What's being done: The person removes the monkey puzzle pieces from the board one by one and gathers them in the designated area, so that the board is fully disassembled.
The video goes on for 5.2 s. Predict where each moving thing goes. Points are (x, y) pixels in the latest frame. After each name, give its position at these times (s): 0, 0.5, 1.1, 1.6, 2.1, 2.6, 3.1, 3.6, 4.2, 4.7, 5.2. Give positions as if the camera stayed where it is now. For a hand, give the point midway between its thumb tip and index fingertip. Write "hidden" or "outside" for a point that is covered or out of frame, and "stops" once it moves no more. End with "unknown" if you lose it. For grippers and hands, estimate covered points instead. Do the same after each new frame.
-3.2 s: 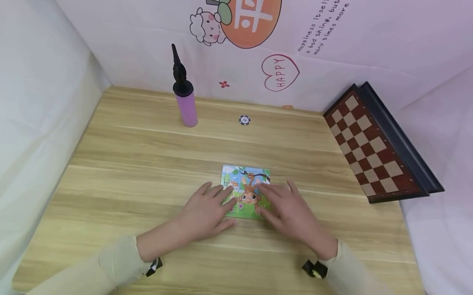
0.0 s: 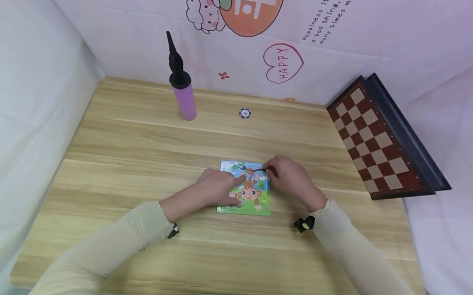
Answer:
puzzle piece with branch and sky: (261, 172) (259, 172) (322, 177) (338, 180) stops
left hand: (249, 192) (248, 192) (250, 193) (249, 192) (249, 193) (250, 193) (241, 190) (241, 190) (242, 187) (239, 192) (239, 192)
right hand: (271, 171) (267, 169) (333, 170) (347, 174) (349, 175) (296, 166) (261, 175) (260, 177) (261, 177) (260, 175) (260, 172)

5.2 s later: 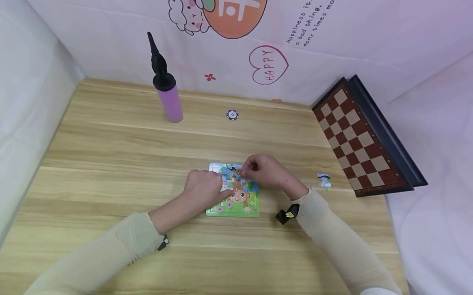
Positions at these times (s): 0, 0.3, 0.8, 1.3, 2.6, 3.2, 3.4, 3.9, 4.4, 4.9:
monkey puzzle board: (233, 189) (233, 189) (233, 189) (233, 189) (232, 187) (220, 187) stops
puzzle piece with monkey tail: (236, 173) (256, 166) (287, 176) (287, 176) (287, 176) stops
puzzle piece with green leaves: (220, 170) (220, 170) (220, 170) (220, 170) (220, 170) (220, 170) (220, 170) (220, 170) (193, 174) (193, 176)
left hand: (227, 194) (227, 194) (227, 194) (227, 194) (227, 184) (217, 181) (221, 184) (218, 197) stops
right hand: (248, 174) (272, 166) (302, 177) (301, 177) (299, 175) (278, 166) (252, 167) (218, 167) stops

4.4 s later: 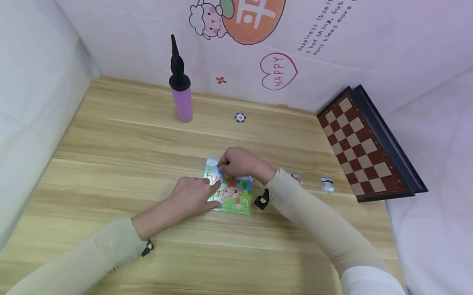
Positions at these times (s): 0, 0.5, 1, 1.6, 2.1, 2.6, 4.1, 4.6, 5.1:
puzzle piece with green leaves: (217, 167) (217, 168) (220, 169) (264, 171) (269, 175) (267, 175) hidden hidden hidden
left hand: (225, 196) (225, 196) (226, 196) (226, 196) (226, 196) (226, 196) (236, 199) stops
right hand: (224, 169) (224, 167) (223, 165) (270, 164) (275, 168) (274, 169) (252, 182) stops

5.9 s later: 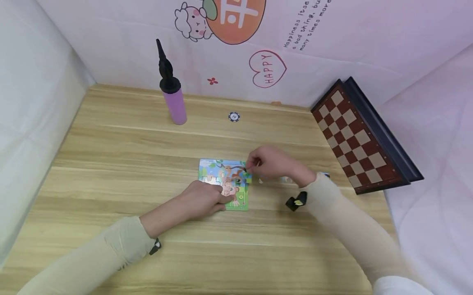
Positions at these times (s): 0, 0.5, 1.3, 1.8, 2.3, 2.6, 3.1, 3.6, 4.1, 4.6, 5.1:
puzzle piece with monkey eye and tree: (243, 179) (323, 201) (329, 209) stops
puzzle piece with monkey forehead: (224, 184) (224, 184) (224, 184) (224, 184) (224, 184) (224, 184) (222, 184) (222, 183) (222, 183) (222, 182) (253, 172)
right hand: (254, 171) (334, 195) (338, 202) (300, 183) (237, 177) (234, 179) (230, 179) (230, 178) (230, 178) (230, 178) (263, 166)

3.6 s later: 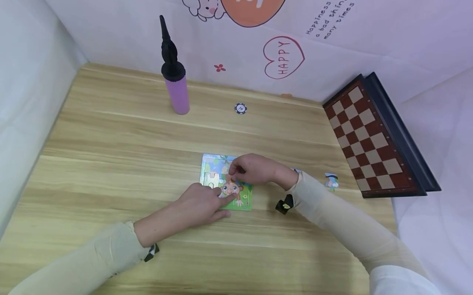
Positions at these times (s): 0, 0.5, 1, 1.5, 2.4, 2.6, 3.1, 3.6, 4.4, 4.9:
puzzle piece with monkey forehead: (228, 184) (228, 184) (228, 183) (264, 175) (301, 208) (301, 208) (301, 215) stops
puzzle piece with little house: (212, 179) (212, 179) (212, 179) (212, 179) (212, 179) (212, 179) (212, 179) (212, 179) (212, 178) (223, 171)
right hand: (236, 178) (236, 178) (236, 178) (274, 168) (311, 199) (307, 197) (275, 179) (226, 176) (222, 178) (231, 168)

